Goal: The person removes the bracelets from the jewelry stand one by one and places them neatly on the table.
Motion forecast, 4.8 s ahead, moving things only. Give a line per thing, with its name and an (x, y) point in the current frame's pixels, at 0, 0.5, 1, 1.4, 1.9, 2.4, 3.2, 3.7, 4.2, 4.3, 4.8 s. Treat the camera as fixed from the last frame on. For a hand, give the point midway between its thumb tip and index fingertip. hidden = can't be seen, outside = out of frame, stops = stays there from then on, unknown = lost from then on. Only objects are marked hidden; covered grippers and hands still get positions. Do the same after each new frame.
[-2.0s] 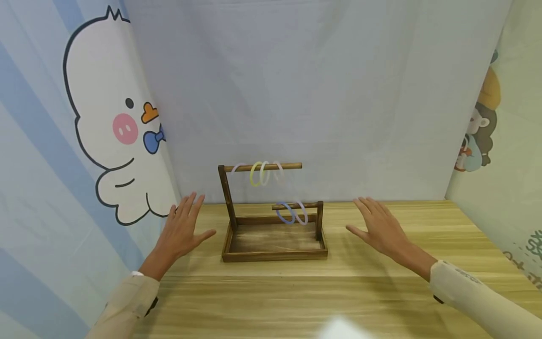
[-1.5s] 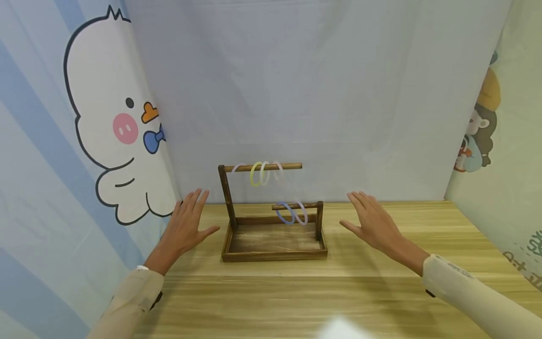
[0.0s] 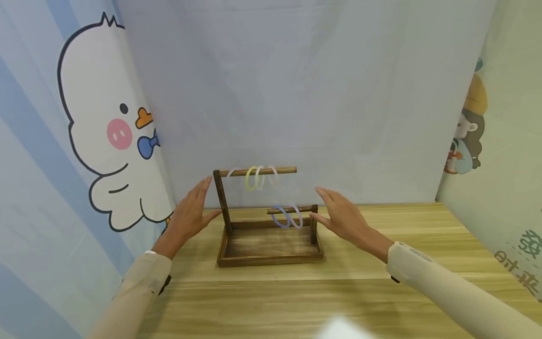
pale pink bracelet: (273, 177) (273, 177) (273, 177) (273, 177) (273, 177) (273, 177) (275, 177) (279, 177) (287, 177) (288, 177) (299, 176)
left hand: (216, 193) (219, 187) (219, 183) stops
right hand: (308, 201) (296, 197) (287, 191) (279, 187) (274, 184) (268, 182) (273, 181) (278, 179) (285, 179) (287, 179) (298, 178)

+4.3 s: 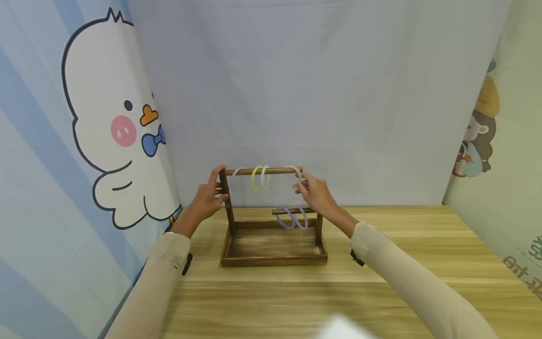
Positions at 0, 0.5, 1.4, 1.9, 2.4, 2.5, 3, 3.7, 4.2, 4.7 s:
pale pink bracelet: (293, 177) (305, 177) (320, 183) (313, 189) (297, 198) (294, 199) (272, 216) (243, 249) (234, 266) (230, 274)
right hand: (292, 179) (303, 178) (315, 179) (310, 178) (295, 184) (292, 186) (269, 200) (240, 232) (231, 248) (228, 255)

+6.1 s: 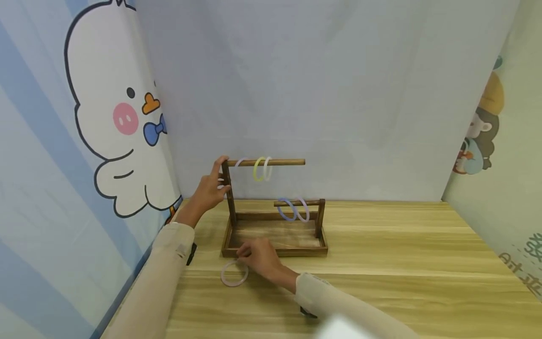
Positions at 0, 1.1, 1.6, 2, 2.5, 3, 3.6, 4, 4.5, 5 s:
right hand: (237, 252) (240, 263) (241, 261) (242, 248) (245, 225) (253, 203) (257, 192) (261, 185) (258, 179) (257, 177)

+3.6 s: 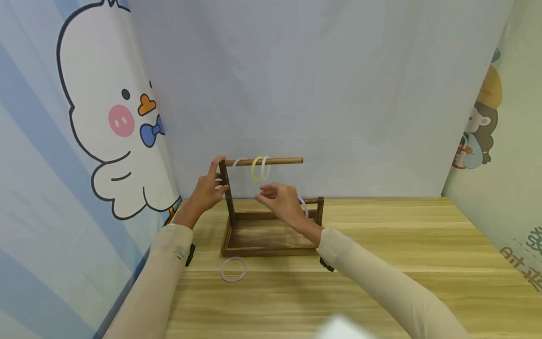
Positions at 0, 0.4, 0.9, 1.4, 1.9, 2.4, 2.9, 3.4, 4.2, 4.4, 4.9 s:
white bracelet: (266, 168) (266, 168) (266, 168) (265, 168) (266, 168) (270, 168) (277, 168) (285, 168) (296, 169) (298, 168) (303, 168)
right hand: (255, 191) (259, 185) (256, 178) (255, 177) (259, 175) (270, 170) (278, 170) (285, 170) (296, 170) (298, 169) (305, 169)

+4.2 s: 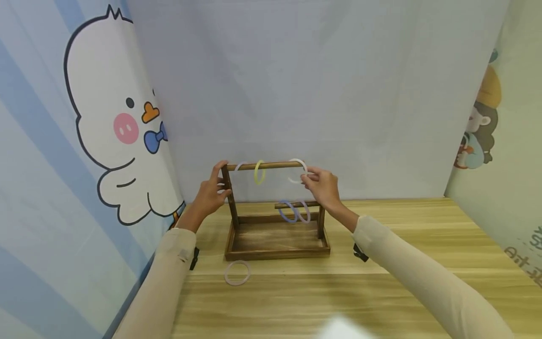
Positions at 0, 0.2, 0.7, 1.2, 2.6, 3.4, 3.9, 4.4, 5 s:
white bracelet: (297, 171) (299, 171) (304, 171) (310, 175) (283, 195) (272, 214) (269, 229) (266, 244) (262, 262)
right hand: (297, 172) (299, 172) (305, 172) (309, 176) (286, 193) (276, 211) (272, 225) (269, 238) (267, 253)

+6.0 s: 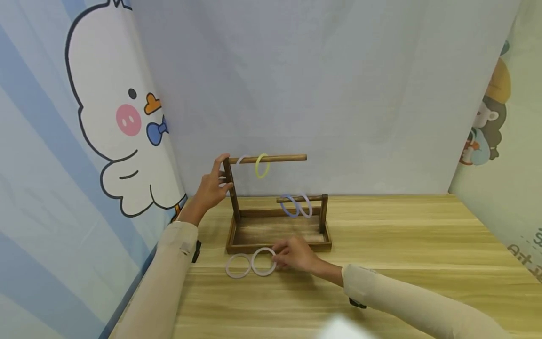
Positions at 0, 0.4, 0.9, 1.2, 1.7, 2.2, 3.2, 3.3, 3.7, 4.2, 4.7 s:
right hand: (269, 251) (272, 252) (271, 252) (271, 251) (270, 246) (267, 229) (261, 209) (260, 207) (259, 200) (257, 192) (256, 181)

